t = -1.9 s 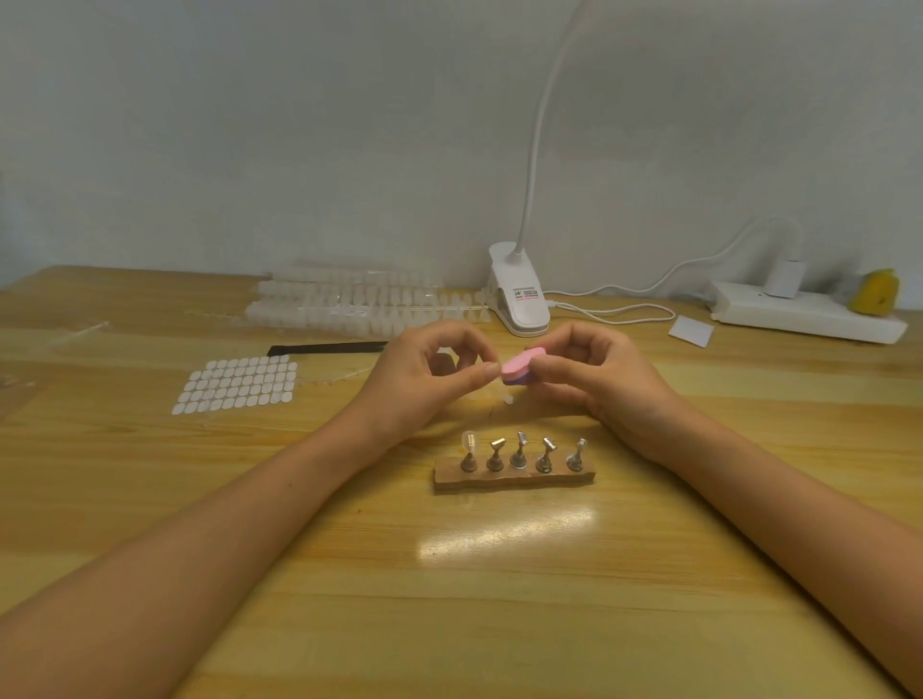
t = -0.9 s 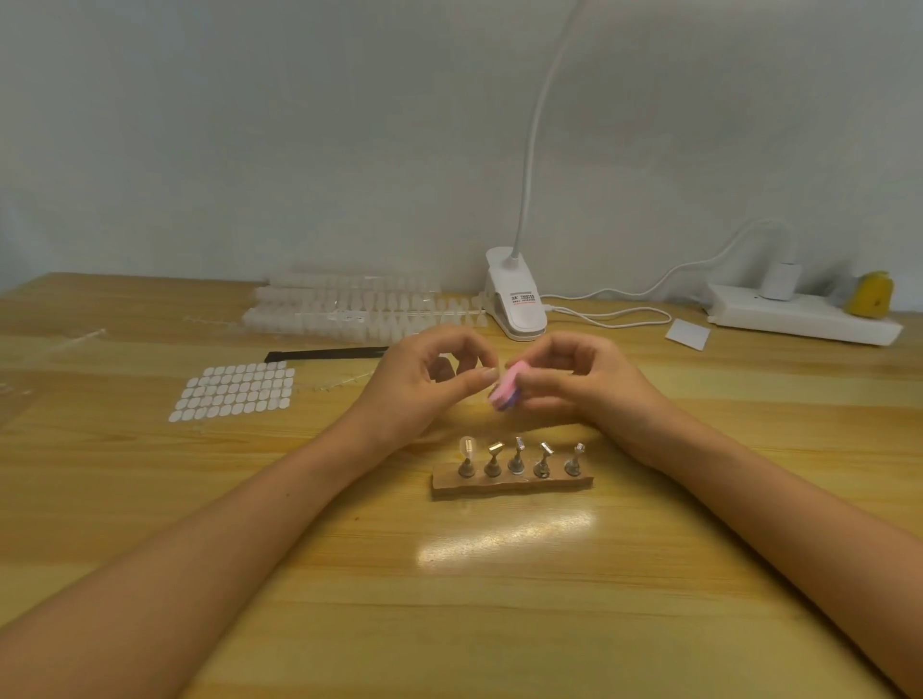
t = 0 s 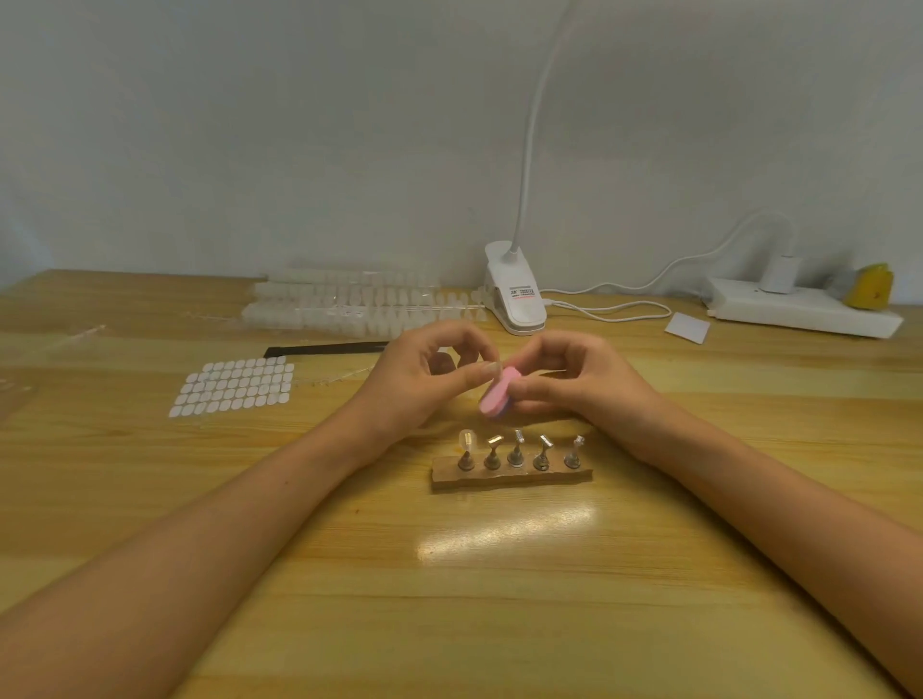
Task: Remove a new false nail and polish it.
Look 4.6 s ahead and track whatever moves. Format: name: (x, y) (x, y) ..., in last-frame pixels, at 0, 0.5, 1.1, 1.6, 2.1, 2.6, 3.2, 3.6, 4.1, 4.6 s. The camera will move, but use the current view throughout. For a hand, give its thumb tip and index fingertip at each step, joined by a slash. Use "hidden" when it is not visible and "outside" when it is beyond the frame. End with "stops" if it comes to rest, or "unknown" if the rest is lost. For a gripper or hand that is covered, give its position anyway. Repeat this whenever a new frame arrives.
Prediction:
pink and purple nail buffer: (499, 392) (509, 373) (516, 376) (510, 393) (505, 392) (502, 394) (530, 375) stops
clear false nail: (499, 368) (496, 369) (504, 376) (503, 375) (501, 369) (502, 371) (514, 362) (503, 372) (508, 442) (491, 439)
left hand: (499, 364)/(498, 364) (499, 362)/(498, 363) (503, 372)/(507, 373) (503, 373)/(506, 374) (502, 370)/(500, 369) (499, 369)/(500, 369) (522, 362)/(518, 375) (505, 371)/(500, 379) (511, 462)/(502, 447) (510, 451)/(481, 449)
right hand: (511, 380)/(506, 371) (515, 371)/(511, 364) (521, 366)/(514, 361) (515, 375)/(505, 374) (519, 379)/(514, 367) (516, 379)/(509, 369) (515, 373)/(509, 343) (507, 371)/(510, 347) (511, 451)/(505, 430) (492, 452)/(490, 434)

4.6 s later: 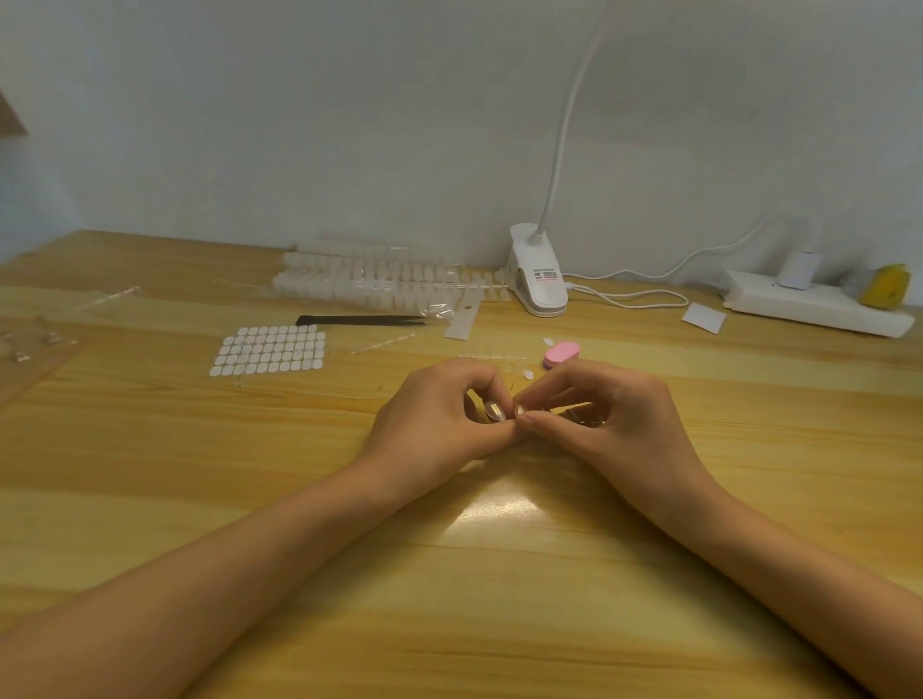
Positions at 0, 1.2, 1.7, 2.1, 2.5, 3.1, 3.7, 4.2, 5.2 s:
pink and purple nail buffer: (561, 355) (561, 355) (561, 355) (561, 355) (561, 355) (574, 350) (542, 348) (537, 342) (547, 326)
clear false nail: hidden hidden hidden (492, 362) (484, 354) (489, 357) (517, 344) stops
left hand: (536, 422)/(509, 419) (475, 335)/(480, 335) (501, 359)/(495, 329) (499, 353)/(494, 344) (485, 333)/(481, 335) (490, 357)/(488, 348) (518, 342)/(517, 338) (518, 345)/(516, 344) (509, 334)/(509, 335)
right hand: (520, 422)/(519, 406) (564, 362)/(554, 360) (508, 368)/(514, 346) (509, 372)/(512, 354) (507, 373)/(506, 351) (539, 364)/(534, 336) (518, 374)/(518, 341) (534, 338)/(530, 330) (539, 339)/(536, 330)

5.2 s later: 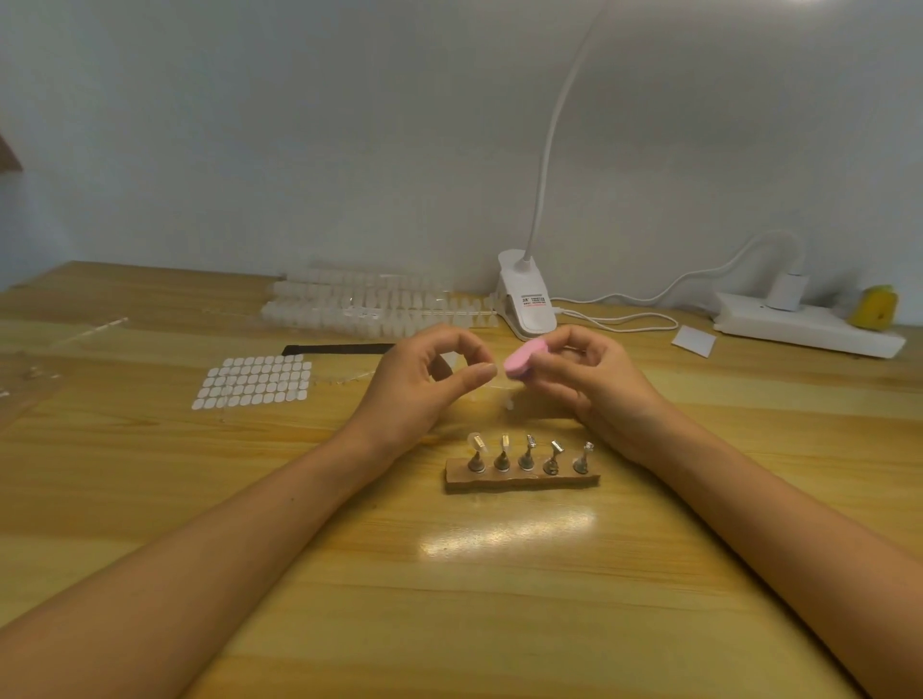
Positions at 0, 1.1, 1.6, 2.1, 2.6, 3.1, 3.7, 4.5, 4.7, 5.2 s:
pink and purple nail buffer: (525, 359) (520, 364) (528, 371) (522, 383) (516, 389) (506, 398) (521, 366) (513, 380) (524, 359) (522, 365)

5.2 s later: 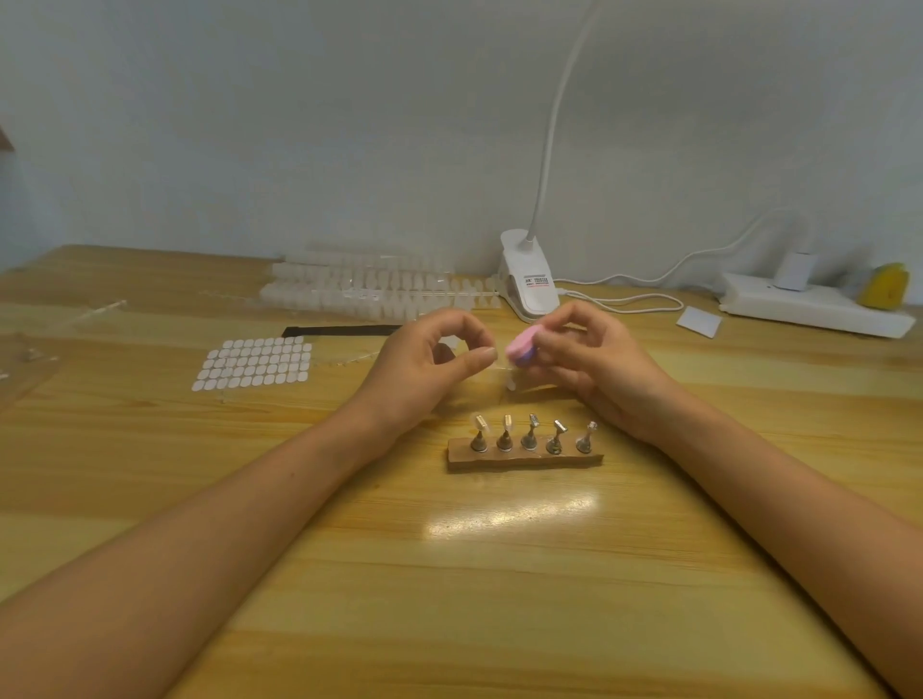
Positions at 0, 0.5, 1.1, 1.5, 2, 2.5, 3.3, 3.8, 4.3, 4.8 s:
pink and purple nail buffer: (525, 344) (529, 341) (515, 372) (519, 365) (533, 335) (540, 363) stops
clear false nail: (499, 356) (497, 355) (503, 362) (500, 357) (502, 358) (501, 363) (540, 406) (532, 420) stops
left hand: (495, 346)/(495, 349) (492, 346)/(492, 348) (503, 360)/(500, 361) (501, 354)/(498, 356) (502, 352)/(500, 356) (507, 353)/(506, 366) (559, 437)/(527, 402) (544, 438)/(528, 426) stops
right hand: (529, 341)/(531, 332) (535, 330)/(530, 330) (512, 345)/(513, 353) (517, 339)/(519, 343) (544, 323)/(549, 319) (494, 366)/(487, 341) (542, 412)/(538, 393) (533, 430)/(532, 411) (532, 438)/(533, 417) (535, 421)/(531, 412)

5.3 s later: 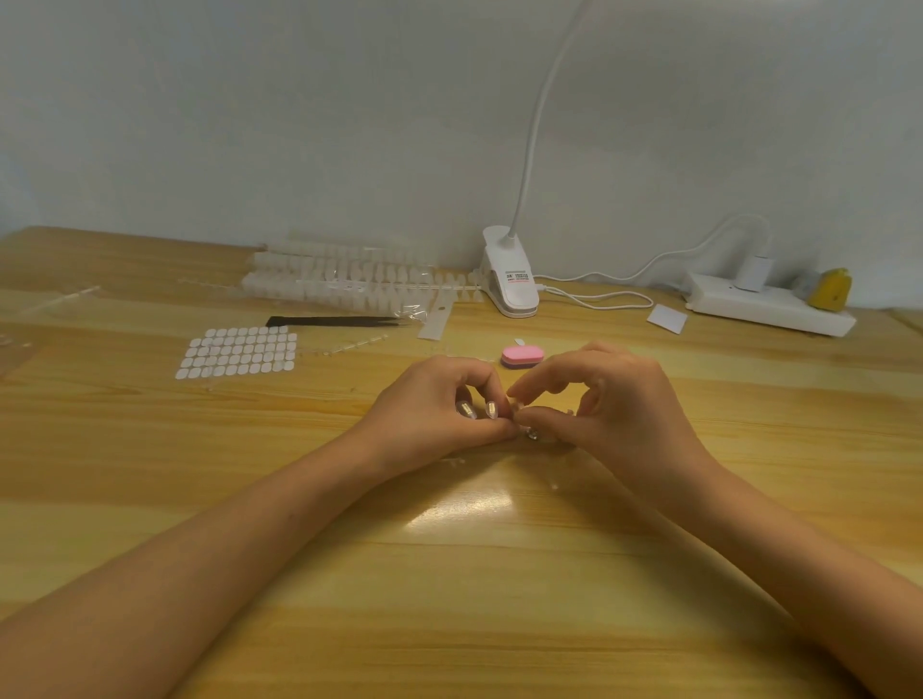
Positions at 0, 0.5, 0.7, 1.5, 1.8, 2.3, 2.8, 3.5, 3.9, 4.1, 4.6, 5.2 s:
pink and purple nail buffer: (522, 356) (522, 356) (522, 356) (522, 356) (522, 356) (522, 356) (522, 356) (531, 333) (502, 358) (494, 355) (495, 353) (506, 337)
clear false nail: hidden hidden hidden hidden (450, 364) (442, 352) (435, 335) (437, 343) (485, 348) stops
left hand: (524, 426)/(506, 420) (523, 425)/(506, 420) (526, 430)/(507, 420) (463, 362)/(455, 328) (454, 363)/(445, 348) (443, 346)/(436, 349) (432, 332)/(421, 332) (436, 344)/(432, 343) (483, 349)/(481, 347) stops
right hand: (513, 420)/(511, 397) (512, 423)/(508, 405) (511, 425)/(511, 411) (483, 368)/(482, 347) (484, 371)/(478, 352) (484, 373)/(477, 352) (515, 341)/(501, 318) (536, 347)/(528, 325) (508, 374)/(497, 348) (500, 366)/(487, 345) (498, 344)/(474, 333) (507, 335)/(500, 332)

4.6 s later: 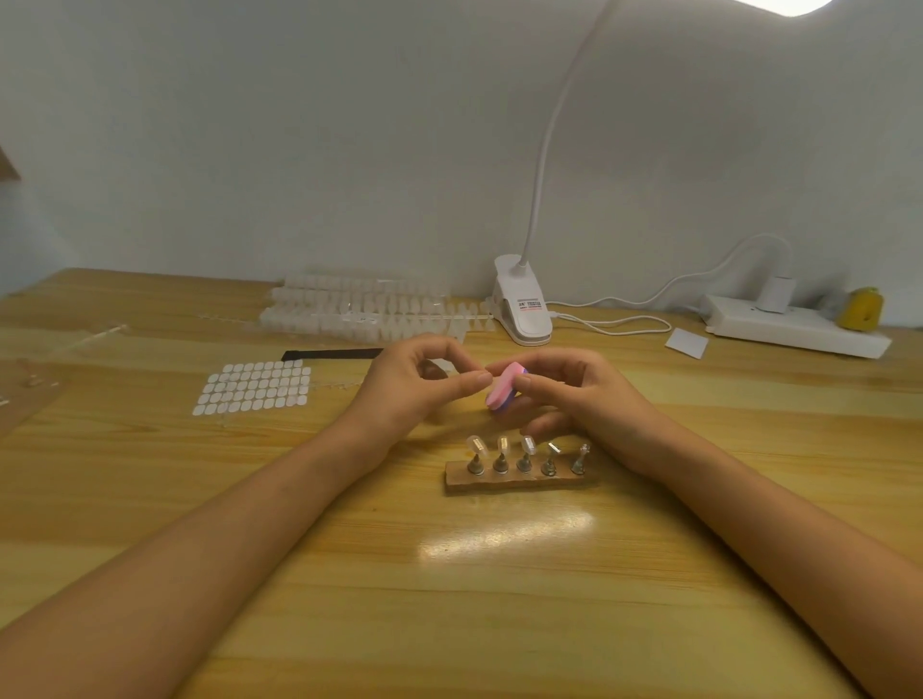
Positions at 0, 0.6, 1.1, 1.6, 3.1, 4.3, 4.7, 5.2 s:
pink and purple nail buffer: (505, 386) (516, 369) (507, 386) (495, 405) (518, 368) (513, 375) (509, 378) (516, 371)
right hand: (509, 376)/(485, 365) (518, 366)/(512, 362) (511, 373)/(508, 368) (507, 384)/(501, 377) (519, 367)/(514, 364) stops

